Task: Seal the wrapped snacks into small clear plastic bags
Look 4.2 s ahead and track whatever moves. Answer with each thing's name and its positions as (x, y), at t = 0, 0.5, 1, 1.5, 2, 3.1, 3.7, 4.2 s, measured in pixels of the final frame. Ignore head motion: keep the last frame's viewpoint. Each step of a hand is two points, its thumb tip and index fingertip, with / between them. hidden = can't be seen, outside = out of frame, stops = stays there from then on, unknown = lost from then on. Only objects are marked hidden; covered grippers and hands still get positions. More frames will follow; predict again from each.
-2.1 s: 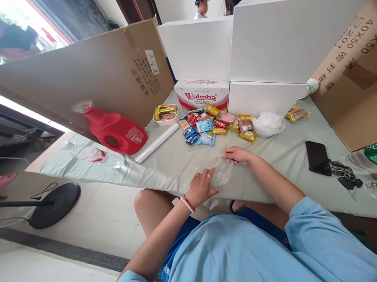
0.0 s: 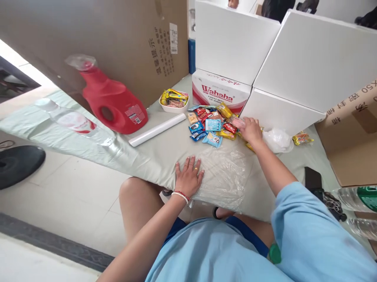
clear plastic wrap sheet: (223, 177) (223, 177) (223, 177) (223, 177) (223, 177) (223, 177) (214, 168) (219, 166)
pink snack packet: (238, 123) (226, 146) (213, 175) stops
pale pink snack packet with barcode: hidden (235, 124) (235, 124) (239, 126) (214, 171) stops
left hand: (203, 171)/(201, 160) (203, 172)/(198, 159) (192, 167)/(193, 156) (193, 167)/(190, 154) (193, 171)/(190, 158) (189, 198)/(191, 174) (190, 162)/(188, 166) (199, 163)/(204, 160)
right hand: (239, 129)/(241, 121) (230, 150)/(226, 143) (229, 151)/(227, 147) (235, 129)/(238, 124) (219, 180)/(216, 167) (213, 193)/(214, 169) (239, 175)/(238, 179) (224, 153)/(225, 147)

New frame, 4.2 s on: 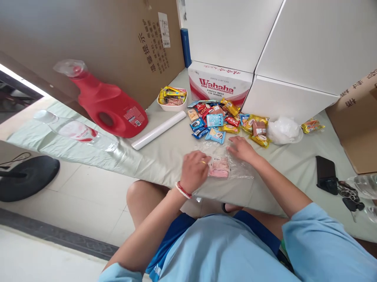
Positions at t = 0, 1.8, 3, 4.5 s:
clear plastic wrap sheet: (224, 162) (210, 174) (214, 170) hidden
pale pink snack packet with barcode: (219, 164) (215, 171) hidden hidden
left hand: (204, 162)/(208, 157) (191, 170)/(195, 168) (212, 184)/(219, 176) (211, 176)/(216, 170)
right hand: (229, 148)/(229, 142) (222, 181)/(210, 180) (219, 166)/(215, 166) unknown

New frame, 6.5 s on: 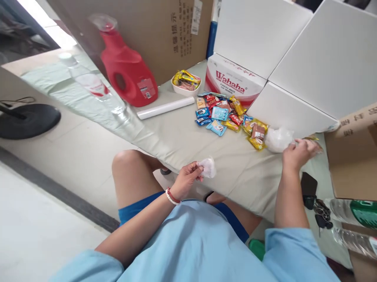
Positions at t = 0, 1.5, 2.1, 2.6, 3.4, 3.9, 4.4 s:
second clear plastic wrap sheet: (207, 168) (228, 176) (225, 176) (217, 178) (208, 174) (215, 169) (220, 170)
left hand: (205, 167)/(205, 171) (219, 178)/(219, 180) (222, 188)/(214, 163) (213, 163)/(210, 171) (200, 156)/(195, 158) (195, 142)/(195, 147) (203, 152)/(201, 153)
right hand: (288, 141)/(287, 141) (244, 171)/(241, 166) (239, 177)/(240, 178) (251, 178)/(256, 167) (240, 170)/(241, 172) (243, 165)/(244, 165) (242, 162)/(243, 167)

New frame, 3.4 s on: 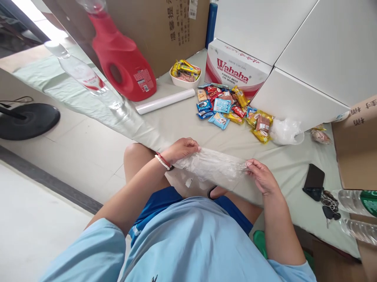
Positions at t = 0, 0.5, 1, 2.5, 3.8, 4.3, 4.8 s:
second clear plastic wrap sheet: (213, 168) (220, 163) (225, 164) (226, 160) stops
yellow snack packet: (261, 136) (261, 136) (261, 136) hidden (218, 151) stops
yellow snack packet with white label: (234, 118) (234, 118) (234, 118) (234, 118) (234, 118) (246, 113) (218, 149)
left hand: (205, 149)/(199, 152) (198, 134)/(198, 141) (207, 146)/(205, 146) (209, 156)/(211, 144) (209, 156)/(211, 142) stops
right hand: (247, 163)/(248, 165) (250, 158)/(251, 158) (248, 155)/(249, 160) (241, 118)/(240, 117) (227, 155)/(222, 148) (246, 124)/(249, 117) (221, 161)/(222, 143)

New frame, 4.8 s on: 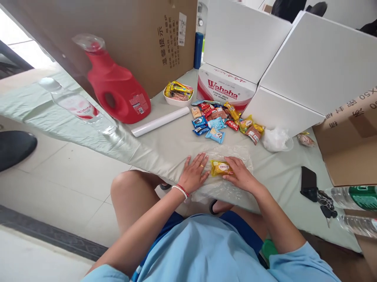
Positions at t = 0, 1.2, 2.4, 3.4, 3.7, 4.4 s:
second clear plastic wrap sheet: (227, 172) (227, 172) (230, 168) (231, 165) (233, 166) (237, 168)
yellow snack packet: (220, 171) (225, 171) (229, 175) (223, 176) (224, 176) (231, 173)
yellow snack packet with white label: (221, 166) (239, 166) (241, 172) (234, 172) (239, 174) (245, 172)
left hand: (208, 171)/(209, 157) (219, 178)/(219, 158) (222, 168)/(221, 171) (220, 153)/(218, 147) (226, 154)/(225, 155) (231, 181)/(231, 181)
right hand: (224, 176)/(222, 158) (233, 169)/(228, 158) (247, 167)/(241, 168) (230, 175)/(223, 172) (230, 174)/(223, 172) (240, 175)/(236, 171)

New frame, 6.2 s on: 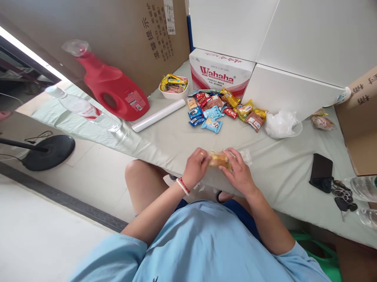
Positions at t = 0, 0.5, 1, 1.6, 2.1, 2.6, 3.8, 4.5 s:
second clear plastic wrap sheet: (226, 159) (223, 163) (222, 163) (225, 163) (230, 164) (227, 166) (211, 159) (337, 138)
yellow snack packet: (219, 162) (215, 163) (216, 164) (218, 162) (223, 167) (221, 167) (212, 163) (337, 140)
yellow snack packet with white label: (219, 158) (215, 159) (216, 160) (218, 159) (223, 162) (221, 163) (211, 159) (338, 135)
left hand: (209, 158)/(207, 165) (205, 157)/(202, 162) (210, 162)/(203, 152) (212, 164)/(218, 162) (215, 169)/(218, 159) (215, 172)/(222, 162) (208, 162)/(201, 152) (202, 165)/(205, 160)
right hand: (221, 166)/(222, 152) (220, 169)/(216, 160) (224, 168)/(217, 167) (219, 171)/(210, 168) (250, 150)/(257, 146) (242, 167)/(240, 166) (215, 163)/(211, 151) (343, 133)/(338, 136)

